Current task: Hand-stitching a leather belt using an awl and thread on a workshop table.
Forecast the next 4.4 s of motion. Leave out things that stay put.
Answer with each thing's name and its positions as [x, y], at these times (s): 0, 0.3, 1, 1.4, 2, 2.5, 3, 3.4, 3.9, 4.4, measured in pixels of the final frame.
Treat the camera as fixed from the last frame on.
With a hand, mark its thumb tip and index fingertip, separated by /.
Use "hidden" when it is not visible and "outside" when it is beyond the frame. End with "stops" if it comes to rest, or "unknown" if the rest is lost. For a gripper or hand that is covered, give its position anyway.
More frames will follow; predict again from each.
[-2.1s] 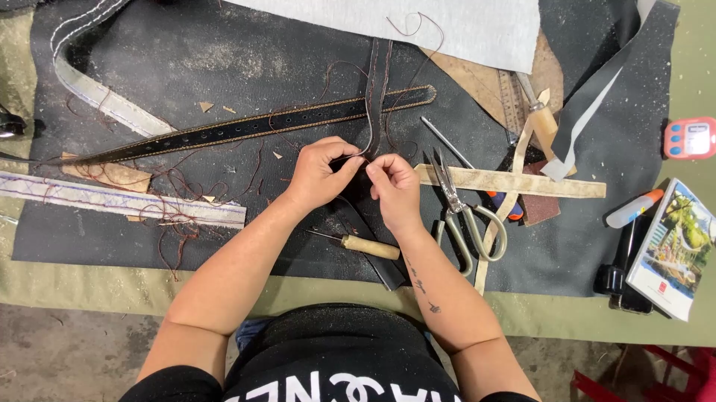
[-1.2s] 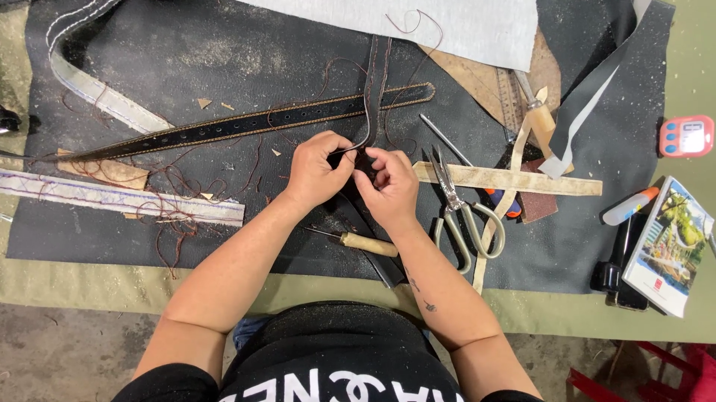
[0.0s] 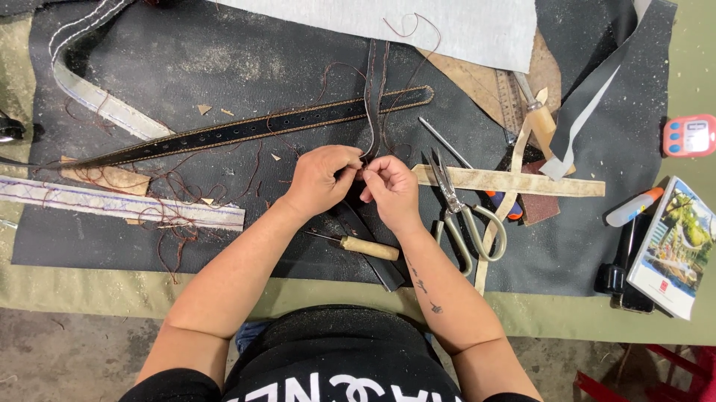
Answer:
left hand: [353, 161]/[356, 172] [356, 160]/[364, 163] [356, 158]/[365, 158] [359, 160]/[366, 158] [361, 162]/[367, 154] [358, 160]/[367, 156] [356, 159]/[366, 155] [360, 161]/[368, 159] [362, 159]/[365, 164] [360, 156]/[362, 163]

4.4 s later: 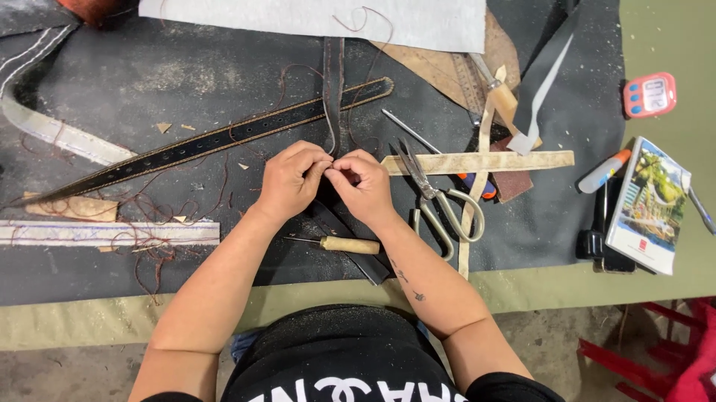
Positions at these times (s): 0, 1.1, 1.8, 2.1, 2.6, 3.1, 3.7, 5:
short black leather strap: [330, 155] [331, 155] [280, 144] [289, 139] [332, 156] [328, 162] [293, 152] [316, 169]
dark red stitching thread: [331, 165] [332, 163] [315, 143] [340, 141] [332, 167] [333, 165] [318, 153] [330, 155]
left hand: [325, 155]/[328, 162] [326, 157]/[328, 165] [261, 120]/[270, 125] [277, 126]/[284, 132] [327, 159]/[332, 161] [314, 155]/[318, 149] [278, 132]/[285, 135] [309, 147]/[313, 155]
right hand: [328, 169]/[332, 169] [334, 166]/[336, 161] [377, 174]/[371, 178] [446, 133]/[448, 129] [325, 189]/[340, 138] [346, 161]/[343, 162] [348, 158]/[348, 160] [343, 168]/[364, 127]

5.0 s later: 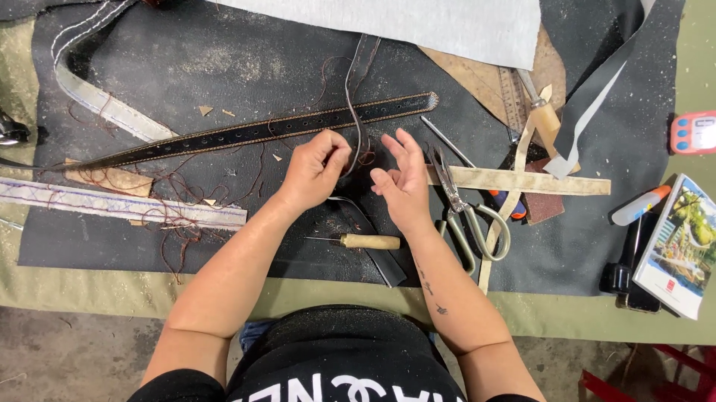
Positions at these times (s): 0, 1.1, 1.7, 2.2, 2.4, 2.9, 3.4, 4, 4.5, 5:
short black leather strap: [349, 170] [352, 168] [352, 168] [366, 170] [361, 168] [358, 164] [344, 156] [344, 159] [344, 158] [382, 173]
dark red stitching thread: [365, 157] [364, 164] [366, 162] [377, 175] [371, 176] [370, 170] [353, 166] [355, 158] [366, 158] [377, 173]
left hand: [345, 147]/[348, 155] [342, 145]/[346, 150] [343, 146]/[347, 152] [362, 165]/[362, 170] [357, 158]/[360, 165] [356, 154]/[360, 160] [327, 131]/[332, 138] [295, 112]/[304, 120] [306, 119]/[308, 130] [355, 150]/[355, 159]
right hand: [376, 171]/[402, 133] [366, 174]/[368, 160] [368, 171]/[375, 150] [357, 184]/[383, 136] [357, 182]/[372, 139] [363, 178]/[365, 148] [361, 176]/[364, 189] [398, 162]/[400, 179] [416, 148]/[396, 143] [413, 148]/[398, 152]

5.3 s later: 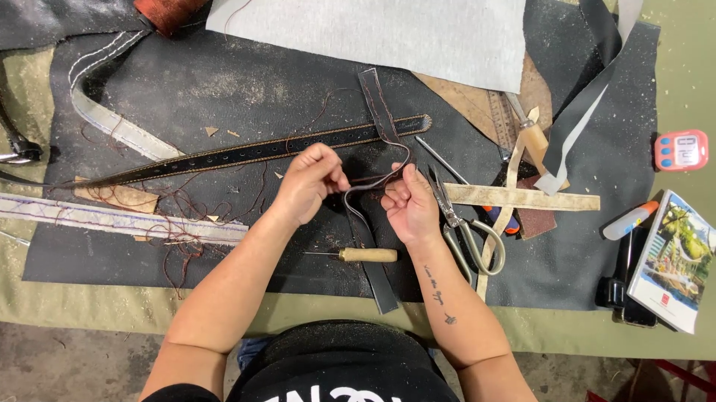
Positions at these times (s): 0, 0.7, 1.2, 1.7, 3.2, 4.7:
short black leather strap: [375, 184] [366, 183] [360, 166] [319, 148] [282, 131] [301, 142]
wooden-handled stitching awl: [358, 255] [358, 255] [358, 255] [358, 255] [327, 240] [353, 181]
dark red stitching thread: [365, 179] [356, 184] [350, 180] [304, 198] stops
left hand: [336, 157]/[339, 161] [368, 192]/[373, 182] [354, 166]/[363, 165] [320, 146]/[331, 144] [289, 132]/[292, 124] [311, 143]/[315, 135]
right hand: [410, 164]/[395, 165] [375, 187]/[370, 178] [368, 185]/[368, 180] [365, 190]/[363, 186] [325, 254]/[330, 223] [357, 193]/[355, 168]

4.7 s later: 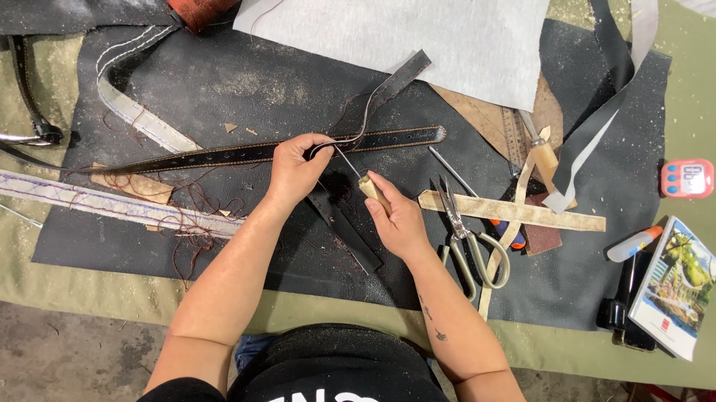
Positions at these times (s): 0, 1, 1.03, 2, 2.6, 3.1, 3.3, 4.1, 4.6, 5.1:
short black leather strap: [319, 146] [323, 150] [322, 150] [345, 159] [351, 165] [340, 176] [337, 176] [334, 176] [331, 172] [335, 169]
wooden-handled stitching awl: [368, 188] [370, 187] [370, 187] [368, 197] [373, 196] [375, 201] [374, 200] [370, 203] [369, 200] [371, 197]
dark red stitching thread: [339, 207] [339, 207] [339, 207] [339, 207] [333, 177] [329, 157] [321, 157] [325, 158] [323, 147] [324, 147]
left hand: [329, 148]/[333, 140] [333, 148]/[336, 138] [333, 148]/[336, 139] [336, 159]/[344, 159] [347, 164]/[352, 162] [342, 165]/[358, 162] [342, 168]/[347, 162] [338, 166]/[344, 167] [330, 151]/[335, 157] [331, 154]/[336, 157]
right hand: [370, 200]/[370, 175] [368, 200]/[371, 173] [368, 199]/[371, 173] [376, 201]/[358, 188] [381, 200]/[369, 182] [385, 204]/[371, 188] [382, 204]/[369, 188] stops

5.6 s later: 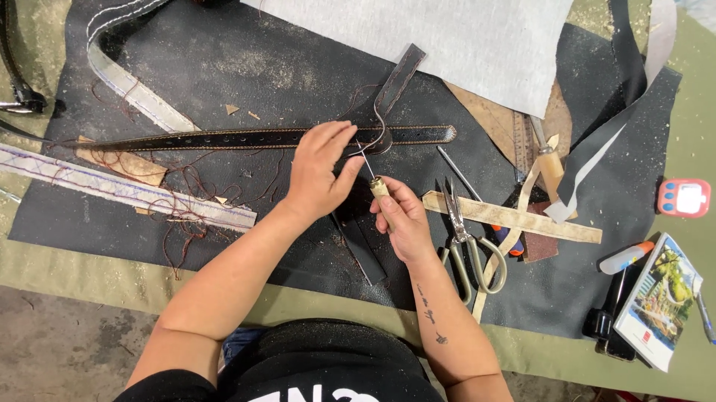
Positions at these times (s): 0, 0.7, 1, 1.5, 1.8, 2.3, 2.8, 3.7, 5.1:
short black leather strap: [349, 157] [349, 154] [348, 148] [339, 142] [343, 143] [335, 139] [338, 147] [341, 152] [338, 143]
dark red stitching thread: [358, 143] [359, 142] [350, 142] stops
left hand: [358, 155]/[356, 129] [356, 153]/[359, 140] [342, 146]/[350, 151] [333, 136]/[345, 138] [340, 137]/[351, 135] [329, 132]/[340, 129] [338, 139]/[350, 146] [342, 143]/[350, 154] [334, 133]/[345, 138]

